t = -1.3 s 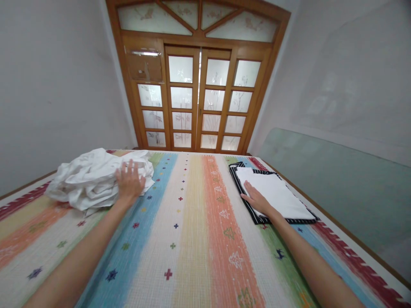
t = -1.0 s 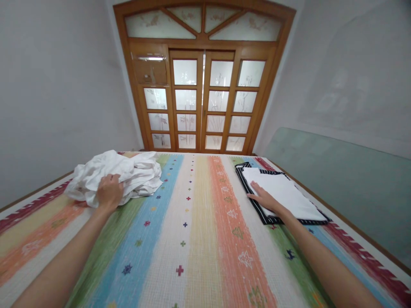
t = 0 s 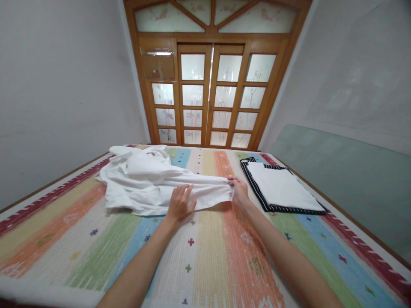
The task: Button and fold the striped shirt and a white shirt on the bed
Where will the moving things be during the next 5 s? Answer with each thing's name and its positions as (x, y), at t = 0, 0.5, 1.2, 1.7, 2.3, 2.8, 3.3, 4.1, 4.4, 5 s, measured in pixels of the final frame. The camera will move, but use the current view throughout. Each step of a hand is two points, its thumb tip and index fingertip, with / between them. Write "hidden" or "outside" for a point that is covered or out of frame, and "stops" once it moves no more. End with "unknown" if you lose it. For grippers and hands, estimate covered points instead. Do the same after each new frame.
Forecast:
white shirt: (161, 187) (193, 191) (194, 210) (195, 211) (189, 209) (187, 198) (184, 192) (183, 187) (190, 189) (196, 194)
left hand: (193, 197)/(194, 186) (194, 200)/(191, 192) (222, 227)/(224, 226) (160, 184)/(157, 188) (158, 153)/(157, 149) (168, 146)/(165, 138) (138, 164)/(134, 155) (198, 196)/(201, 195) (204, 202)/(197, 200) (180, 197)/(185, 195)

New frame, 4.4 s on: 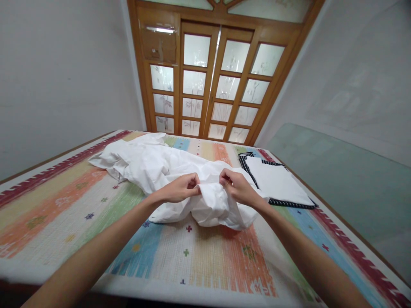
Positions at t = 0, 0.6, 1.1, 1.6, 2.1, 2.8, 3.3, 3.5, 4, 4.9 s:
white shirt: (193, 178) (198, 184) (204, 195) (199, 192) (203, 193) (197, 169) (200, 182) (195, 188) (195, 209) (195, 209)
left hand: (206, 192)/(198, 189) (180, 186)/(186, 184) (190, 164)/(189, 176) (189, 190)/(195, 170) (177, 165)/(180, 151) (148, 123)/(153, 115) (144, 146)/(141, 148) (157, 140)/(153, 144) (161, 181)/(160, 174) (177, 184)/(176, 178)
right hand: (220, 181)/(223, 185) (227, 200)/(227, 202) (200, 176)/(200, 174) (189, 178)/(186, 175) (198, 147)/(209, 147) (250, 150)/(253, 144) (278, 154)/(271, 150) (258, 146)/(256, 143) (245, 190)/(243, 191) (233, 185)/(235, 184)

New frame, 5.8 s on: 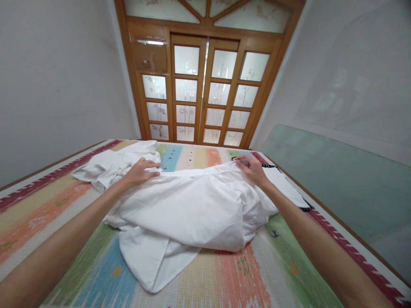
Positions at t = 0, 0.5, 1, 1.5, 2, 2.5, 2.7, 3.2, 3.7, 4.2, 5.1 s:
left hand: (160, 173)/(162, 167) (186, 181)/(187, 170) (198, 175)/(185, 181) (198, 172)/(194, 172) (197, 171)/(193, 171) (202, 179)/(197, 185) (202, 179)/(199, 182) (222, 174)/(218, 180) (222, 176)/(221, 177) (201, 181)/(200, 186) (183, 185)/(172, 186)
right hand: (236, 162)/(235, 162) (242, 154)/(238, 153) (245, 154)/(240, 153) (247, 154)/(242, 153) (246, 155)/(243, 157) (245, 154)/(243, 156) (243, 155)/(243, 158) (242, 154)/(240, 157) (224, 173)/(218, 175) (232, 170)/(232, 175) (237, 165)/(236, 169)

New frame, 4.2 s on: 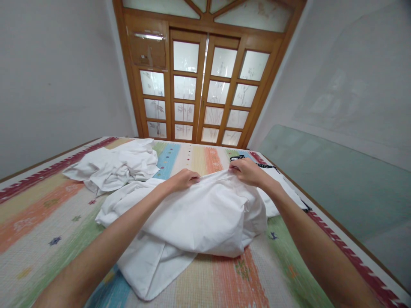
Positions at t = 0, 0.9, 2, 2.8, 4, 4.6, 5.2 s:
white shirt: (189, 219) (188, 219) (187, 216) (187, 214) (180, 220) (184, 222) (185, 219)
left hand: (199, 181)/(198, 186) (180, 186)/(169, 187) (171, 167)/(172, 161) (164, 159)/(156, 160) (159, 176)/(157, 175) (190, 191)/(185, 192) (178, 174)/(174, 173)
right hand: (232, 170)/(231, 175) (237, 165)/(235, 170) (242, 165)/(238, 169) (237, 174)/(238, 180) (201, 179)/(201, 182) (201, 180)/(202, 184) (218, 174)/(225, 176)

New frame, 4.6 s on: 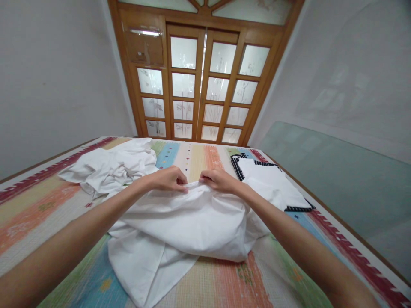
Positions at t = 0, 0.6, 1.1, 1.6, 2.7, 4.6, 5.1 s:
white shirt: (183, 224) (184, 221) (185, 221) (184, 221) (185, 225) (184, 196) (186, 195)
left hand: (189, 192)/(184, 193) (177, 174)/(172, 173) (173, 179)/(172, 180) (173, 181)/(171, 182) (175, 182)/(176, 183) unknown
right hand: (201, 180)/(202, 184) (218, 174)/(225, 175) (228, 172)/(232, 174) (229, 172)/(233, 174) (228, 177)/(234, 181) (200, 168)/(203, 162) (201, 166)/(204, 161)

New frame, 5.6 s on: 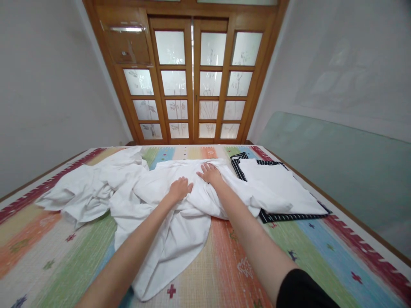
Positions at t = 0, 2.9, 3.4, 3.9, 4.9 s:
white shirt: (177, 210) (181, 215) (172, 247) (158, 246) (176, 233)
left hand: (190, 184)/(187, 184) (35, 271)/(39, 281) (183, 233)/(189, 213) (195, 185)/(197, 187) (196, 146)/(198, 148)

